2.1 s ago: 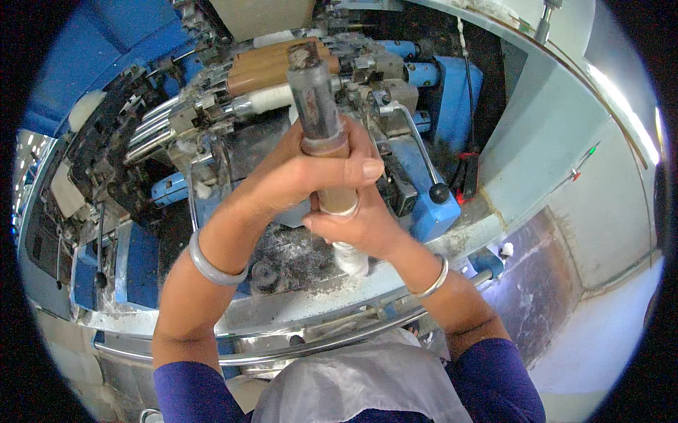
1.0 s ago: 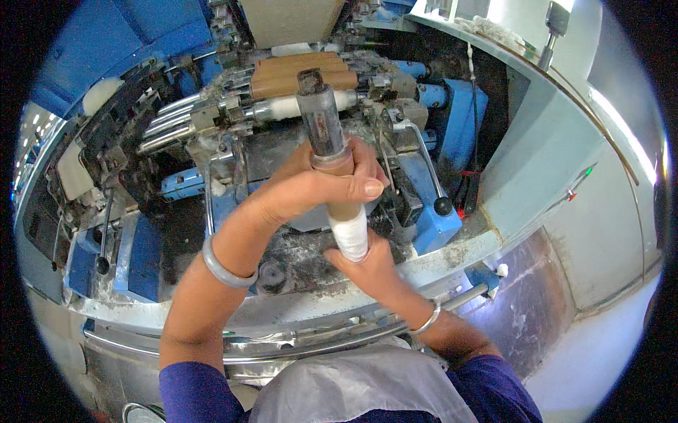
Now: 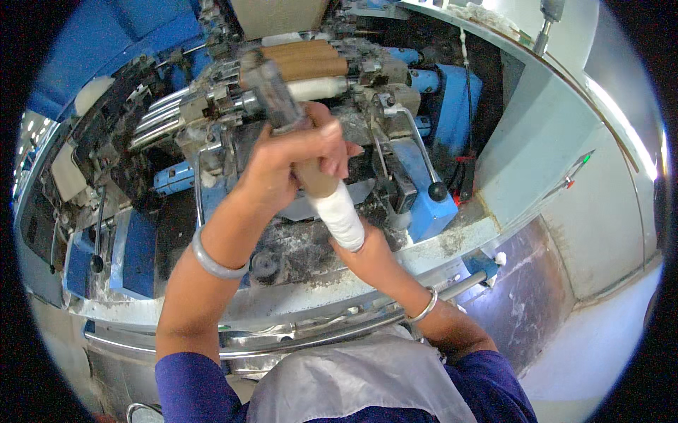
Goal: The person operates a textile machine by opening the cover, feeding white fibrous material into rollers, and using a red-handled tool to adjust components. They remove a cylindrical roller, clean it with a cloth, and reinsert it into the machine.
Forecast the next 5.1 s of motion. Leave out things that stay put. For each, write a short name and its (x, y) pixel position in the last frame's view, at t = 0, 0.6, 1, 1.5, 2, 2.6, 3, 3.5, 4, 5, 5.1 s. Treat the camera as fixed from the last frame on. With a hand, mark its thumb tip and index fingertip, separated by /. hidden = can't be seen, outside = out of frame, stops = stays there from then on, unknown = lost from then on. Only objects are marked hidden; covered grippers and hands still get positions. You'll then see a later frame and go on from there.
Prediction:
tan roller with metal ends: (319, 182) (278, 151) (340, 183) (379, 181) (265, 271) (289, 311) (290, 312) (280, 211) (332, 162) (346, 176) (343, 175)
small white fiber clump: (396, 286) (441, 311) hidden hidden hidden hidden hidden hidden hidden hidden hidden
white fiber wrap: (340, 216) (311, 184) (354, 214) (362, 230) (338, 257) (316, 283) (316, 283) (306, 242) (344, 209) (350, 217) (348, 216)
thin metal hook tool: hidden hidden hidden hidden hidden hidden hidden hidden (361, 201) (373, 220) (359, 209)
left hand: (326, 135)/(323, 145) (271, 99)/(269, 116) (363, 142)/(348, 154) (427, 165)/(409, 164) (307, 256)/(297, 262) (306, 311)/(301, 313) (312, 317)/(306, 318) (294, 169)/(285, 182) (360, 127)/(350, 132) (373, 151)/(358, 152) (376, 146)/(359, 150)
right hand: (323, 244)/(334, 221) (434, 323)/(423, 309) (385, 323)/(382, 313) (389, 329)/(384, 318) (417, 343)/(404, 335) (172, 280)/(178, 267) (170, 268)/(168, 264) (397, 242)/(402, 229) (361, 207)/(360, 204) (369, 234)/(369, 231) (363, 219)/(364, 218)

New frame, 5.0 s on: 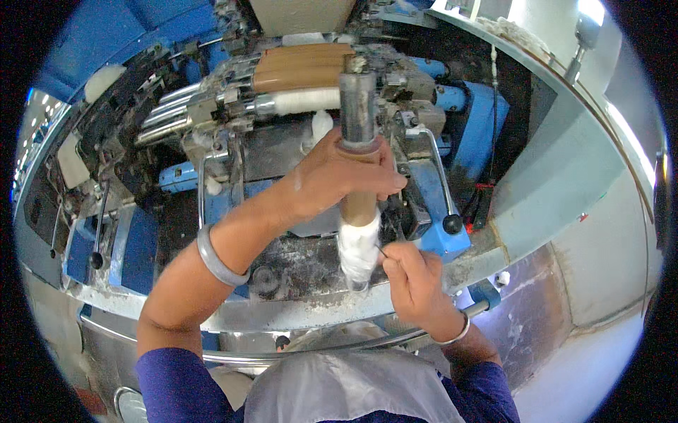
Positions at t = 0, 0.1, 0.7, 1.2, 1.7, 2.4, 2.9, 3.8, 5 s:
tan roller with metal ends: (359, 204) (355, 205) (354, 206) (352, 206) (356, 205) (358, 219) (355, 227) (348, 210) (340, 250)
white fiber wrap: (358, 249) (357, 250) (356, 249) (352, 249) (357, 252) (353, 260) (348, 264) (347, 252) hidden
thin metal hook tool: (382, 252) (369, 240) (372, 245) (370, 241) (367, 236) (380, 279) hidden hidden hidden
left hand: (390, 181)/(374, 179) (395, 177)/(376, 178) (390, 174)/(370, 172) (389, 172)/(371, 171) (397, 177)/(376, 178) (398, 197)/(381, 185) (391, 191)/(375, 178) (384, 173)/(369, 167) (382, 236)/(363, 229)
right hand: (377, 266)/(377, 263) (372, 251)/(373, 249) (369, 258)/(372, 254) (372, 269)/(373, 267) (370, 247)/(373, 243) (384, 279)/(380, 275) (377, 297)/(368, 290) (389, 283)/(391, 281) (306, 270)/(320, 241)

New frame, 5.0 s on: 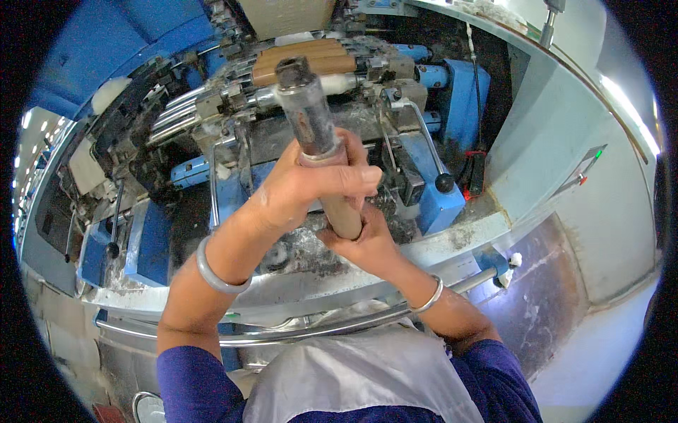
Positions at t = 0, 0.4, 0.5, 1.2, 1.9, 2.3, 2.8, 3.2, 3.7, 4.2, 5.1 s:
tan roller with metal ends: (338, 206) (296, 220) (302, 226) (232, 232) (198, 290) (241, 276) (355, 287) (441, 316) (424, 364) (365, 370) (447, 343)
left hand: (367, 176)/(354, 178) (288, 175)/(286, 186) (307, 196)/(299, 201) (162, 205)/(172, 217) (122, 307)/(132, 313) (146, 260)/(153, 243) (292, 298)/(331, 298) (448, 329)/(439, 330) (420, 377)/(418, 364) (378, 371)/(372, 370) (457, 353)/(457, 347)
right hand: (310, 235)/(321, 206) (286, 257)/(298, 202) (286, 268)/(277, 189) (303, 266)/(309, 202) (442, 287)/(437, 280) (379, 311)/(372, 311) (472, 293)/(475, 288) (432, 267)/(438, 281) (435, 256)/(436, 250) (461, 245)/(461, 235) (441, 332)/(437, 334)

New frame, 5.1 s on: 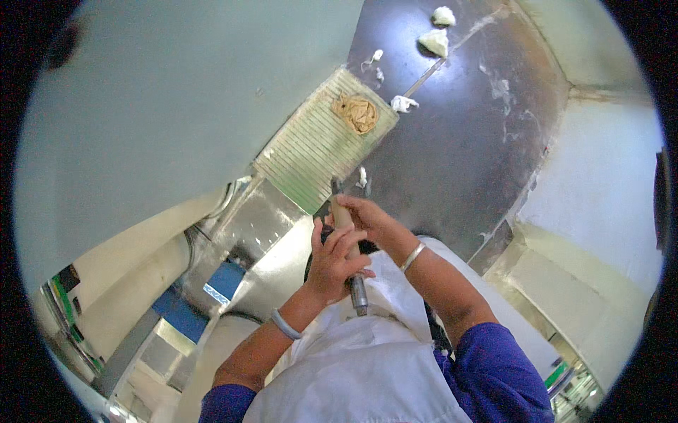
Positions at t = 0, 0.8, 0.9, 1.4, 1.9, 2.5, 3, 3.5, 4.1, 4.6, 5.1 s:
tan roller with metal ends: (347, 238) (364, 173) (366, 173) (364, 172) (373, 179) (371, 172) (366, 172) (368, 174) (364, 170) (364, 174) (361, 176)
beige cleaning cloth: (357, 113) (350, 114) (353, 116) (353, 109) (357, 128) (357, 123) (360, 132) (364, 138) (353, 120) stops
left hand: (372, 274)/(367, 258) (373, 184)/(378, 185) (374, 183)/(379, 185) (376, 183)/(377, 184) (388, 190)/(385, 192) (385, 181)/(385, 183) (379, 183)/(382, 183) (359, 185)/(381, 179) (356, 177)/(377, 174) (355, 180)/(376, 179) (350, 183)/(371, 183)
right hand: (331, 208)/(328, 209) (351, 108)/(354, 97) (353, 105)/(355, 96) (365, 100)/(366, 98) (351, 167)/(353, 164) (349, 148)/(354, 146) (358, 163)/(363, 160) (362, 167)/(369, 163) (341, 145)/(350, 145) stops

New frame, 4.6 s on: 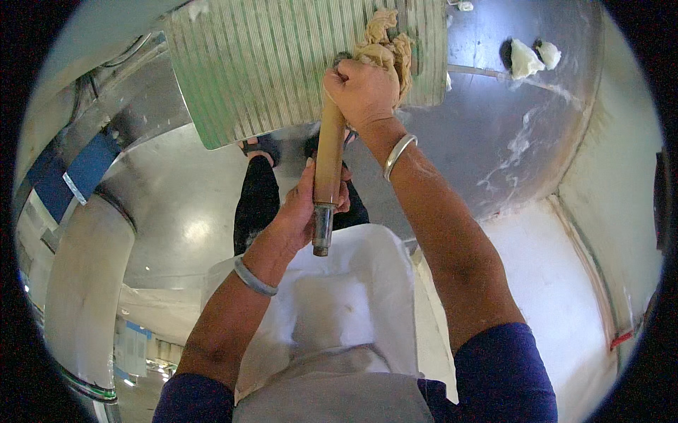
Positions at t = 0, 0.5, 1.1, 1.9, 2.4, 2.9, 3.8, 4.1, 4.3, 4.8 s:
tan roller with metal ends: (331, 151) (323, 151) (327, 152) (326, 155) (325, 156) (315, 153) (326, 157) (315, 152) (318, 154) (325, 156)
beige cleaning cloth: (386, 55) (386, 55) (386, 57) (380, 57) (376, 58) (378, 54) (393, 70) (370, 80) (379, 68) (378, 67)
left hand: (308, 154)/(343, 172) (297, 154)/(330, 174) (304, 144)/(346, 166) (305, 145)/(340, 168) (300, 145)/(336, 164) (303, 162)/(331, 175) (296, 150)/(338, 173) (290, 150)/(326, 166) (296, 146)/(341, 161) (298, 144)/(345, 163)
right hand: (330, 71)/(343, 79) (328, 69)/(340, 77) (325, 101)/(338, 111) (316, 72)/(329, 78) (311, 81)/(326, 89) (311, 71)/(326, 75) (315, 60)/(334, 69) (304, 139)/(320, 138) (308, 67)/(322, 73) (313, 83)/(330, 87)

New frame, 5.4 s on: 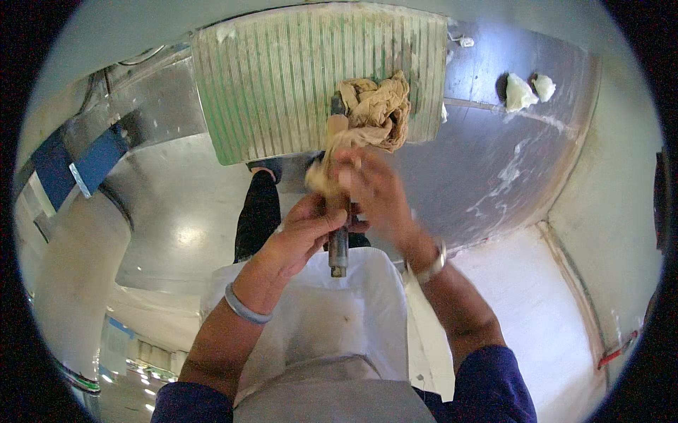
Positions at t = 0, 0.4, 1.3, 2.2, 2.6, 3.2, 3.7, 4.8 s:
tan roller with metal ends: (337, 180) (335, 187) (333, 184) (332, 189) (337, 184) (336, 182) (327, 184) (266, 188)
beige cleaning cloth: (373, 114) (372, 111) (371, 111) (371, 118) (375, 112) (374, 112) (366, 114) (404, 82)
left hand: (345, 209)/(344, 187) (363, 220)/(353, 200) (341, 216)/(316, 190) (313, 190)/(343, 200) (316, 189)/(349, 207) (321, 188)/(351, 208) (336, 206)/(341, 218) (281, 227)/(290, 229)
right hand: (336, 167)/(334, 159) (336, 166)/(322, 159) (322, 142)/(313, 139) (317, 152)/(323, 145) (314, 133)/(323, 132) (311, 130)/(319, 128) (368, 98)/(370, 110) (399, 96)/(427, 78)

